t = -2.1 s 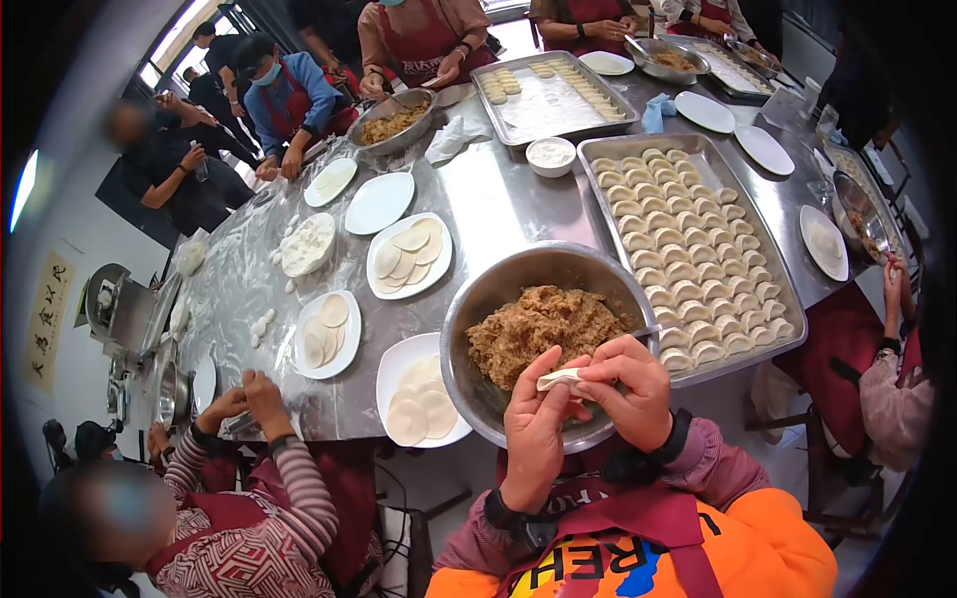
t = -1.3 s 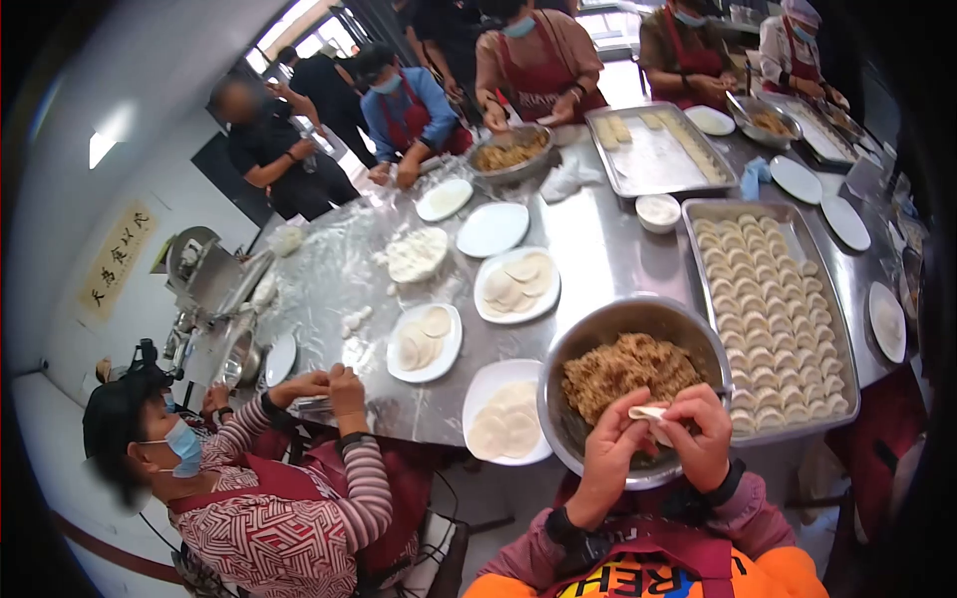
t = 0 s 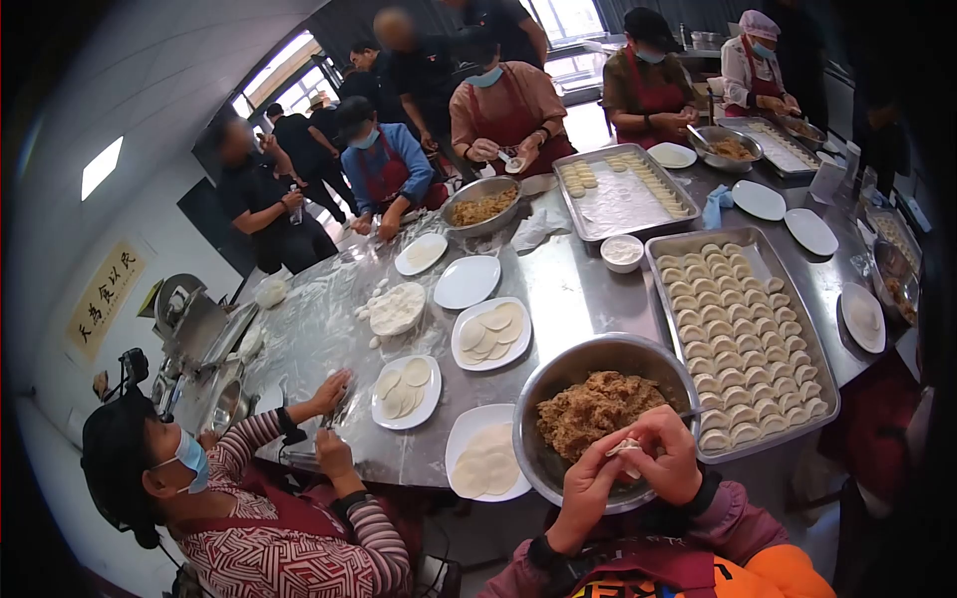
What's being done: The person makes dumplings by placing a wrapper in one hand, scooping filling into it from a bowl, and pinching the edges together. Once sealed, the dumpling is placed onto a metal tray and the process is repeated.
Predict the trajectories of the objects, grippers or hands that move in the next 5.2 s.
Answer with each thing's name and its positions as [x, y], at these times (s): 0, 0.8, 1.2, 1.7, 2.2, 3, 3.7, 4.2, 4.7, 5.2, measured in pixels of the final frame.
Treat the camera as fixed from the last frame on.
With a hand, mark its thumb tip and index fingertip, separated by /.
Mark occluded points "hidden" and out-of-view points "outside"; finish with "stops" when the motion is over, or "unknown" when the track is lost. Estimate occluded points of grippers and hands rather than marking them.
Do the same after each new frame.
folded dumpling: [627, 450] [623, 450] [615, 457] [614, 459] [617, 468] [616, 459] [627, 458] [634, 457] [612, 466] hidden
left hand: [622, 458]/[624, 428] [617, 458]/[616, 421] [618, 465]/[602, 424] [612, 466]/[592, 421] [616, 470]/[613, 434] [624, 467]/[616, 436] [597, 455]/[631, 432] [594, 452]/[636, 430] [573, 440]/[627, 429] [579, 442]/[622, 437]
right hand: [627, 449]/[631, 440] [622, 451]/[625, 441] [613, 448]/[614, 441] [606, 474]/[590, 445] [609, 478]/[596, 468] [626, 457]/[617, 449] [640, 448]/[627, 439] [651, 444]/[638, 436] [616, 463]/[606, 455] [606, 490]/[608, 481]

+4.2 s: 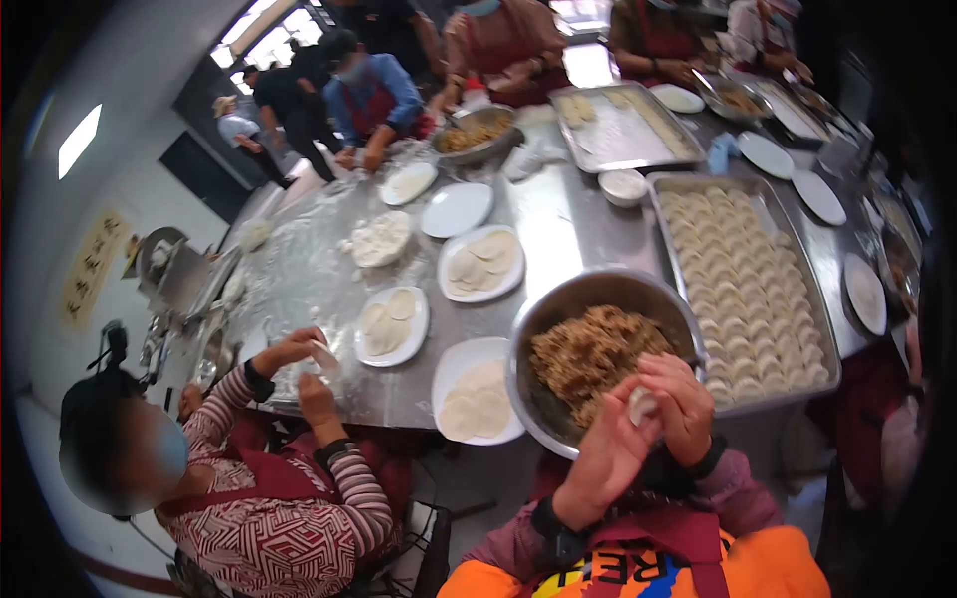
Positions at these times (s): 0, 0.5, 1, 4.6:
folded dumpling: [641, 404] [616, 420] hidden hidden
left hand: [599, 395]/[643, 373] [576, 381]/[633, 371] [582, 383]/[626, 379] [426, 395]/[438, 377]
right hand: [661, 390]/[646, 380] [621, 409]/[611, 400] [609, 438]/[611, 428] [780, 225]/[776, 217]

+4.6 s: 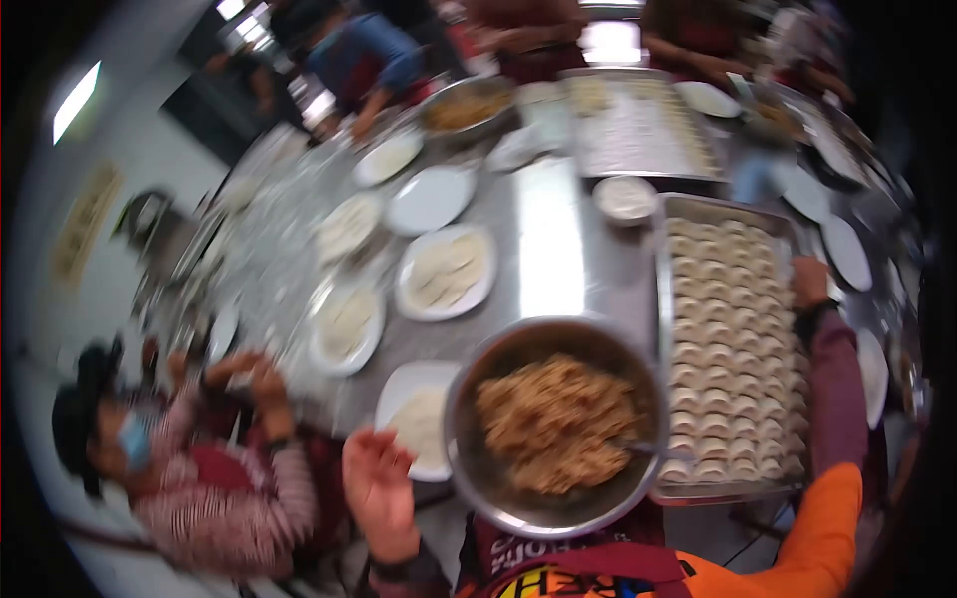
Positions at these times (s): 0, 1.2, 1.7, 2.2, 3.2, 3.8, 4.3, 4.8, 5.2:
dumpling wrapper / dumpling: hidden hidden hidden hidden [404, 457] [420, 465] [476, 462] [512, 467] [488, 459]
metal filling spatula: [639, 446] hidden hidden hidden [652, 484] [623, 480] [598, 461] [542, 478] [539, 466]

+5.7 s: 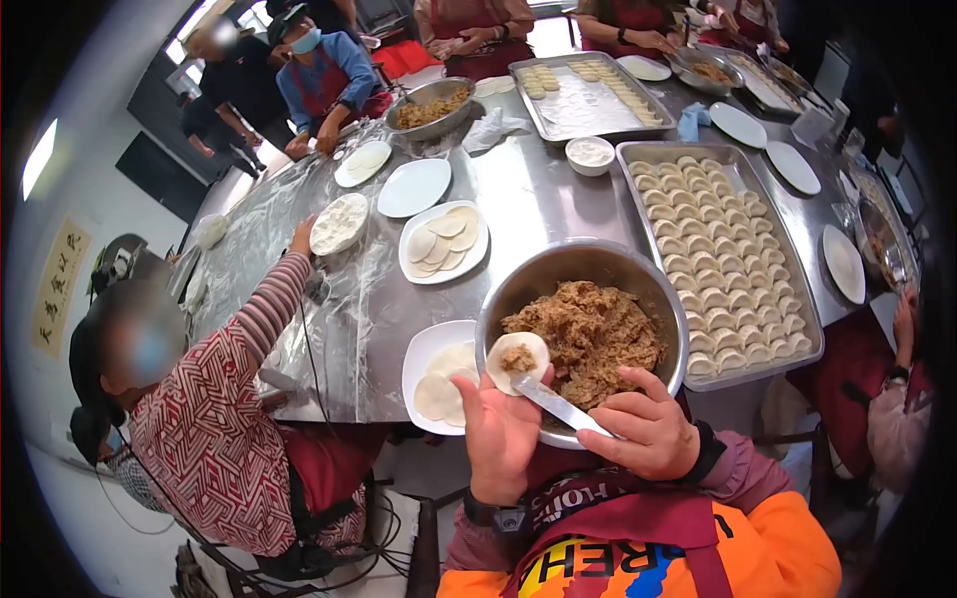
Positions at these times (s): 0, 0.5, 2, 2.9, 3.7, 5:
dumpling wrapper / dumpling: [517, 360] [460, 393] [489, 396] [535, 379] [518, 383] [589, 396]
metal filling spatula: [559, 407] [662, 344] [636, 359] [605, 394] [652, 341] [668, 337]
left hand: [447, 377]/[507, 342] [416, 405]/[449, 375] [443, 408]/[469, 379] [467, 390]/[525, 356] [455, 391]/[501, 363] [592, 410]/[592, 374]
right hand: [605, 444]/[589, 435] [697, 348]/[691, 341] [684, 346]/[672, 345] [662, 412]/[653, 400] [684, 349]/[676, 336] [598, 397]/[598, 392]

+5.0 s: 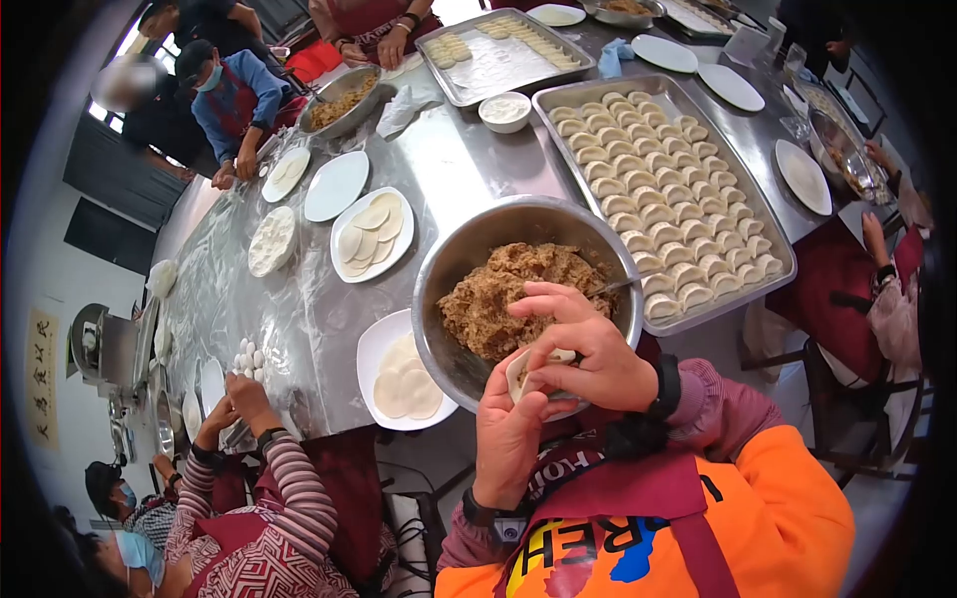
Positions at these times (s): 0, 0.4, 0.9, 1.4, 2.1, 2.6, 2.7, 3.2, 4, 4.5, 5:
dumpling wrapper / dumpling: [531, 372] [538, 367] [522, 365] [522, 370] [520, 375] [516, 372] [516, 373] [514, 378] [504, 366] stops
left hand: [537, 388]/[533, 347] [534, 379]/[521, 346] [527, 382]/[501, 343] [531, 382]/[514, 349] [524, 380]/[512, 345] [516, 379]/[502, 342] [516, 378]/[506, 344] [527, 385]/[503, 343] [518, 379]/[474, 333] [514, 377]/[499, 340] [514, 379]/[506, 342]
right hand: [541, 372]/[540, 367] [569, 339]/[568, 328] [550, 368]/[556, 352] [543, 370]/[547, 351] [545, 372]/[549, 365] [542, 370]/[542, 360] [537, 376]/[539, 364] [538, 375]/[534, 364] [525, 366]/[527, 356] [517, 362]/[518, 352] [515, 366]/[515, 359]

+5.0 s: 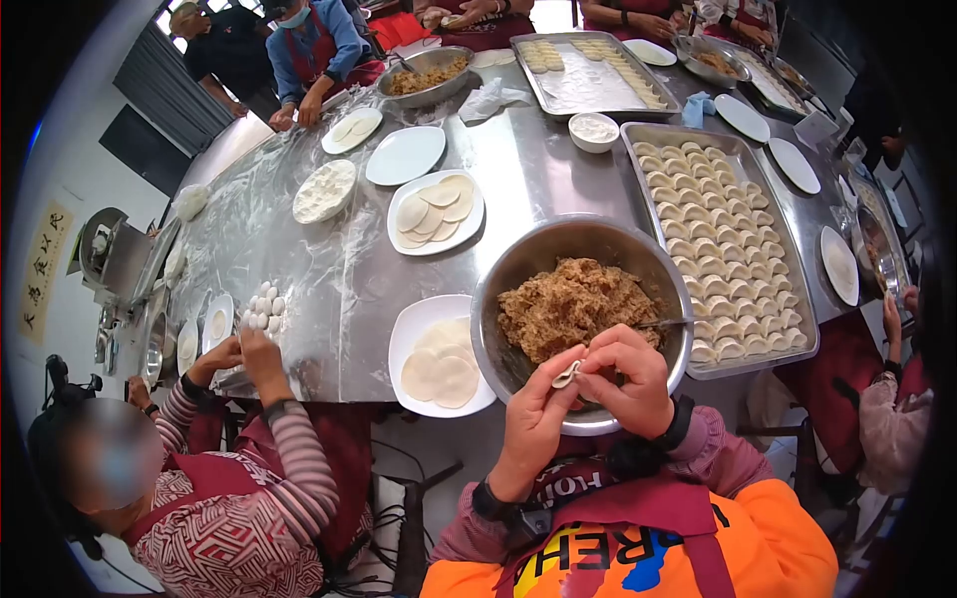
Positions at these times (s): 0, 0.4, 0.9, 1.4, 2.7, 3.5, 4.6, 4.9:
dumpling wrapper / dumpling: [568, 375] [574, 375] [571, 381] [583, 380] [579, 381] [588, 390] [622, 383] [625, 392]
left hand: [576, 386]/[576, 349] [573, 386]/[556, 335] [564, 384]/[560, 350] [580, 384]/[573, 342] [574, 388]/[548, 332] [603, 397]/[592, 368] [561, 389]/[607, 358] [563, 386]/[617, 358]
right hand: [584, 374]/[588, 367] [583, 379]/[584, 353] [579, 382]/[582, 372] [588, 369]/[590, 358] [572, 389]/[553, 356] [598, 395]/[589, 379] [632, 376]/[624, 356] [636, 387]/[628, 363]

